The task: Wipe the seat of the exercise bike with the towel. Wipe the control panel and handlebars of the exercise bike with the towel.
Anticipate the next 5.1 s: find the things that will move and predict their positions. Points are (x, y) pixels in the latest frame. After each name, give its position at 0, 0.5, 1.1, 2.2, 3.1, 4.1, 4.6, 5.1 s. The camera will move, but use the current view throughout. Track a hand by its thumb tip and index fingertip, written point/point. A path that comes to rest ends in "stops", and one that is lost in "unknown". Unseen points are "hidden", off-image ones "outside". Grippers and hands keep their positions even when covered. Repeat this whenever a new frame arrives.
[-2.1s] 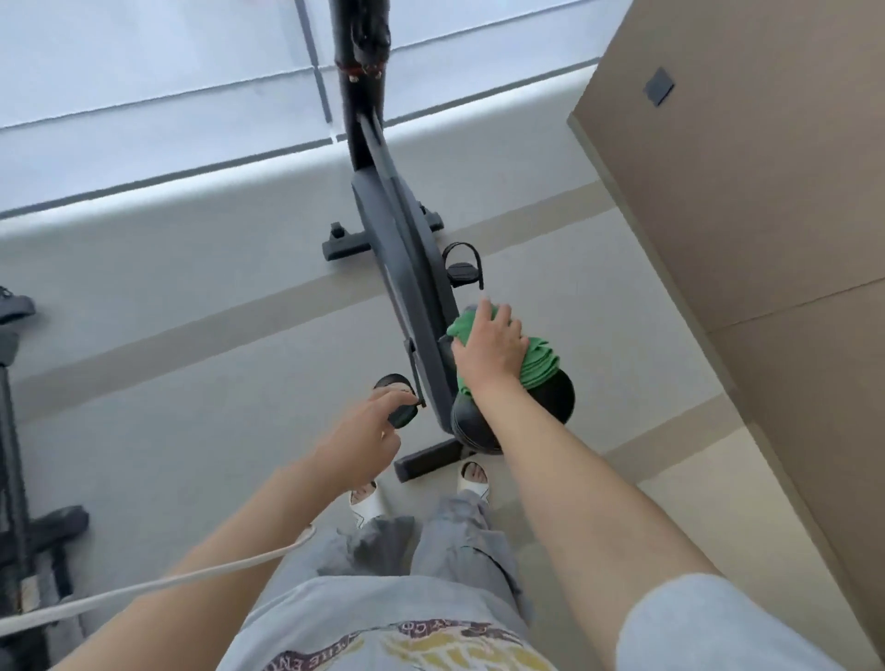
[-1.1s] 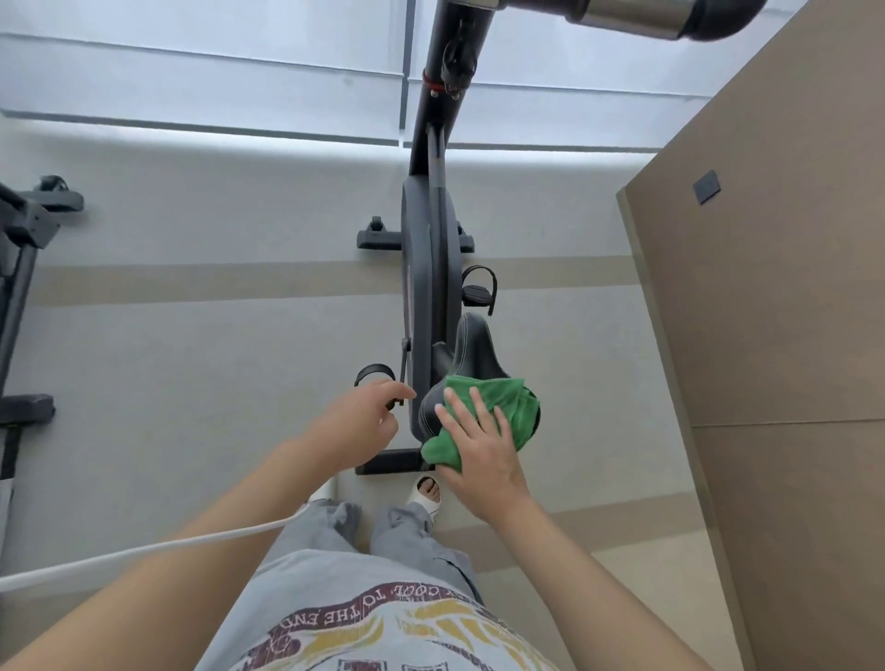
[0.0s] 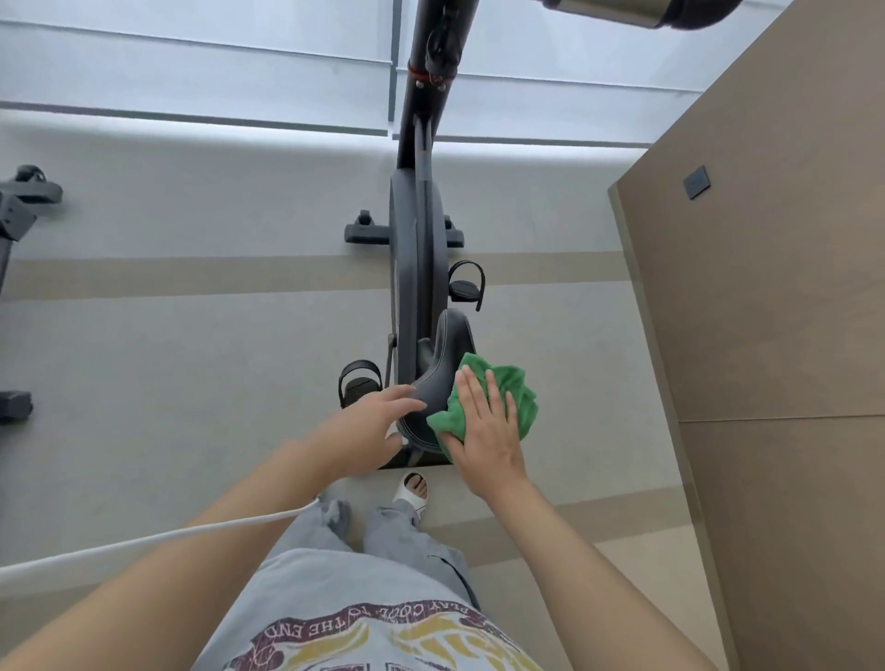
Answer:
green towel: (487, 400) (467, 368) (503, 414) (480, 411) (124, 394) (90, 57) outside outside
left hand: (392, 431)/(423, 401) (401, 450)/(428, 412) (426, 398)/(445, 391) (356, 441)/(384, 438) (81, 422)/(89, 378) outside outside outside
right hand: (438, 423)/(463, 374) (454, 341)/(472, 338) (472, 415)/(500, 374) (421, 426)/(447, 381) (134, 407)/(118, 356) (131, 113)/outside outside outside

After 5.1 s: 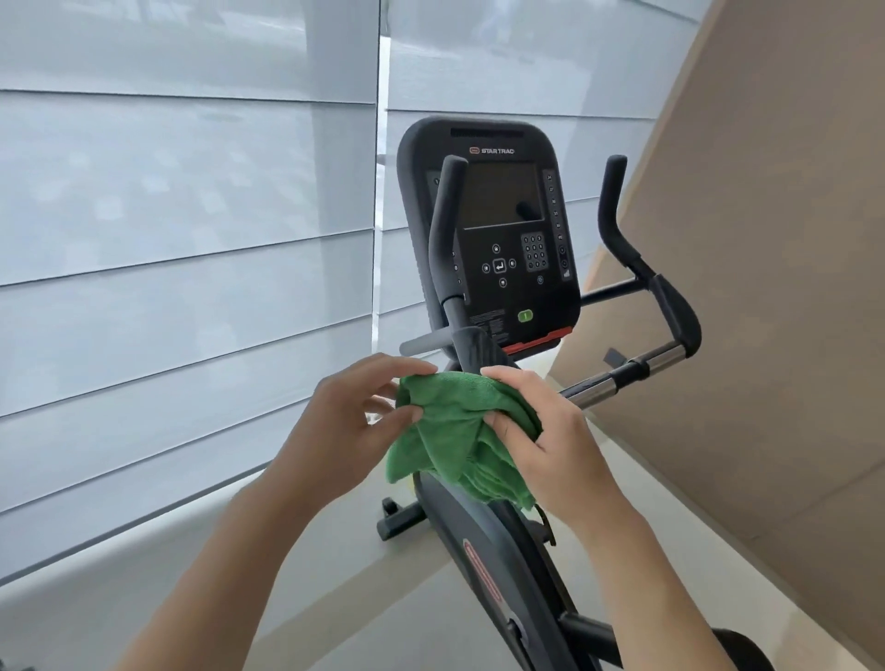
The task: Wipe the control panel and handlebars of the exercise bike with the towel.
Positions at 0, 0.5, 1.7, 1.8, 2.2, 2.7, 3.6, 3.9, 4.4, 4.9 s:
green towel: (462, 434) (499, 389) (501, 382) (517, 413) (534, 398) (522, 400) (501, 372) (508, 398) (449, 289) (461, 309)
left hand: (413, 410)/(432, 372) (477, 358)/(493, 335) (428, 366)/(452, 351) (433, 373)/(458, 358) (461, 386)/(487, 371) (462, 386)/(487, 362) (438, 376)/(462, 351) (430, 377)/(456, 358) (399, 367)/(428, 358) (421, 373)/(450, 370)
right hand: (494, 412)/(484, 372) (536, 373)/(523, 345) (473, 375)/(480, 360) (482, 420)/(485, 403) (542, 376)/(550, 363) (484, 422)/(515, 377) (489, 348)/(501, 352) (493, 397)/(498, 358) (427, 295)/(463, 248) (450, 319)/(472, 306)

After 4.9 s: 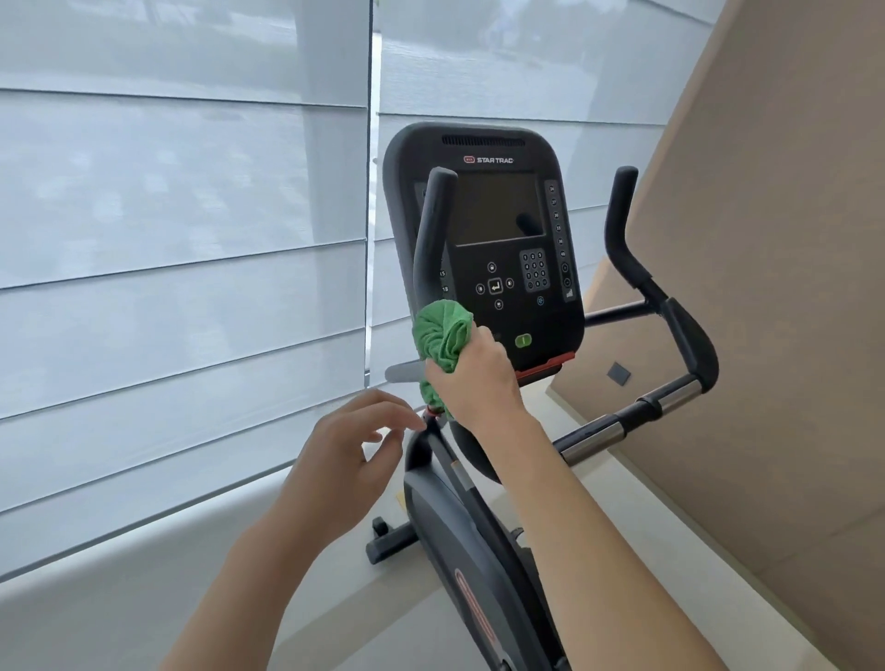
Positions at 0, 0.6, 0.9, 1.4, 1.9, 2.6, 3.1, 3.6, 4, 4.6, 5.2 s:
green towel: (445, 346) (479, 414) (466, 395) (486, 454) (484, 218) (417, 190) (418, 183) (407, 186) (421, 193) (424, 185) (423, 248)
left hand: (389, 433)/(424, 432) (375, 445)/(408, 449) (360, 483)/(392, 489) (362, 523)/(393, 529) (399, 340)/(431, 334) (402, 293)/(424, 286) (397, 293)/(416, 292) (389, 292)/(409, 290) (385, 293)/(403, 291) (358, 290)/(376, 285) (351, 292)/(371, 286)
right hand: (432, 358)/(458, 342) (433, 419)/(479, 363) (420, 372)/(458, 352) (489, 475)/(483, 427) (490, 241)/(496, 183) (402, 198)/(412, 189) (418, 181)/(421, 166) (386, 200)/(406, 194) (419, 196)/(417, 176) (436, 179)/(423, 145) (420, 294)/(405, 254)

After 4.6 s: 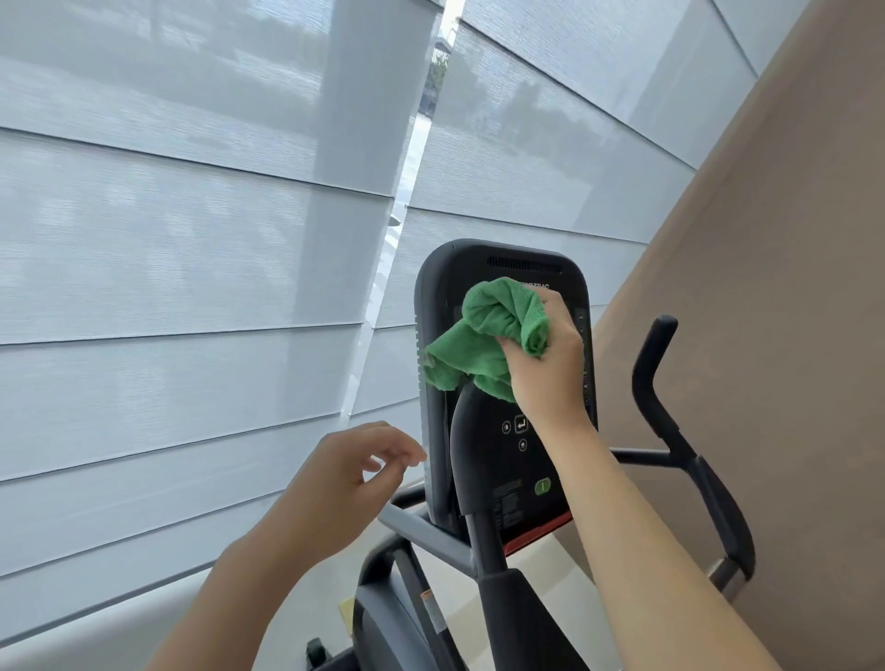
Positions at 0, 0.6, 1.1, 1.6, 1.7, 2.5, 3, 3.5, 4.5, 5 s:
green towel: (491, 336) (472, 401) (534, 369) (492, 391) (481, 390) (494, 389) (502, 531) (519, 373) (511, 504) (493, 449)
left hand: (393, 458)/(424, 464) (383, 459)/(416, 462) (380, 472)/(413, 477) (380, 445)/(413, 449) (386, 443)/(418, 446) (391, 432)/(421, 436) (450, 401)/(479, 391) (491, 365)/(522, 318) (504, 363)/(514, 324) (500, 359)/(511, 326)
right hand: (504, 328)/(501, 295) (461, 457)/(451, 408) (520, 394)/(530, 342) (487, 420)/(492, 354) (458, 417)/(484, 349) (479, 414)/(488, 367) (486, 558)/(475, 514) (502, 369)/(541, 318) (494, 485)/(487, 467) (478, 439)/(484, 408)

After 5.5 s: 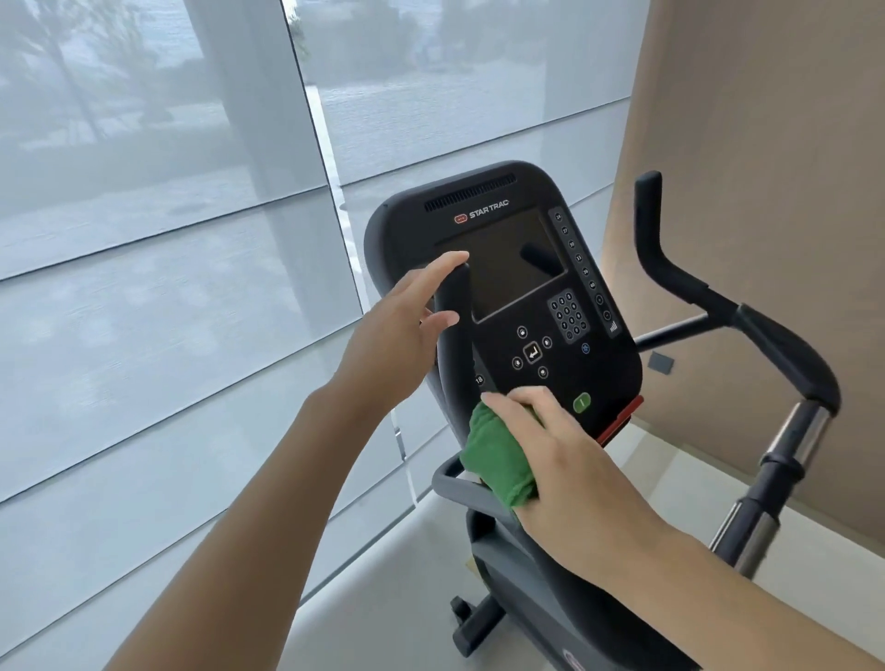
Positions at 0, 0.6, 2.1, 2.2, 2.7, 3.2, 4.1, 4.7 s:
green towel: (501, 451) (527, 523) (635, 574) (681, 569) (746, 584) (726, 475) (766, 475) (760, 484)
left hand: (445, 310)/(465, 253) (439, 309)/(454, 254) (552, 501)/(581, 486) (601, 506)/(631, 495) (631, 563)/(661, 564) (620, 565)/(648, 569) (665, 560)/(684, 569) (674, 545)/(690, 540)
right hand: (501, 482)/(482, 391) (525, 588)/(502, 538) (623, 591)/(588, 541) (675, 591)/(636, 538) (707, 639)/(690, 565) (716, 468)/(734, 482) (763, 469)/(752, 457) (747, 474)/(759, 492)

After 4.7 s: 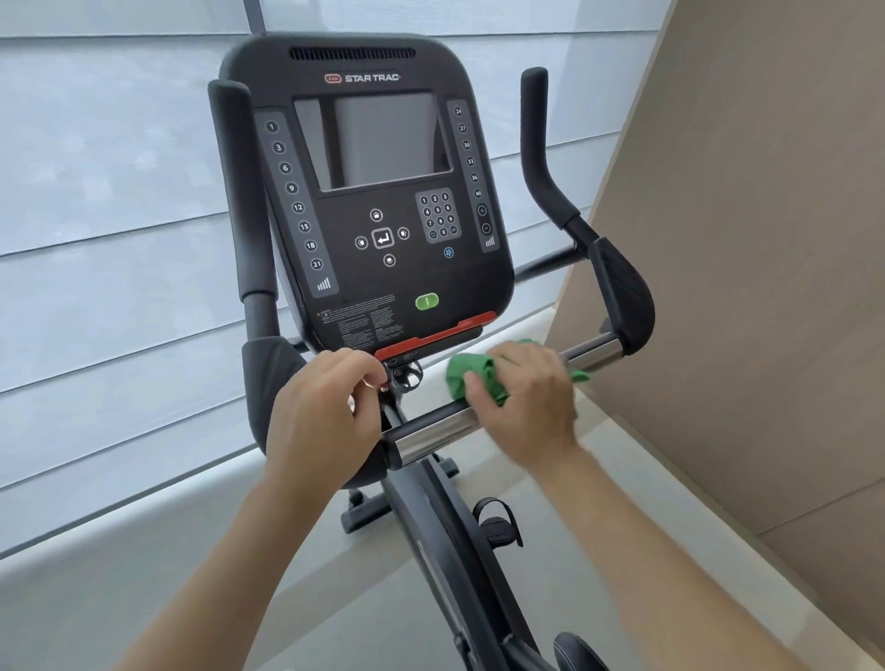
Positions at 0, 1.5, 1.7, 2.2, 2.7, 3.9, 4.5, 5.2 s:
green towel: (495, 375) (443, 413) (454, 459) (436, 424) (455, 462) (546, 421) (475, 407) (496, 394)
left hand: (355, 384)/(377, 387) (350, 369)/(371, 376) (356, 369)/(375, 376) (353, 368)/(371, 376) (363, 370)/(380, 381) (381, 386)/(376, 413) (373, 370)/(356, 412) (373, 372)/(354, 412)
right hand: (483, 362)/(496, 384) (448, 359)/(453, 396) (463, 354)/(503, 423) (398, 432)/(390, 404) (429, 470)/(413, 449) (510, 430)/(507, 406) (426, 435)/(416, 422) (468, 401)/(457, 399)

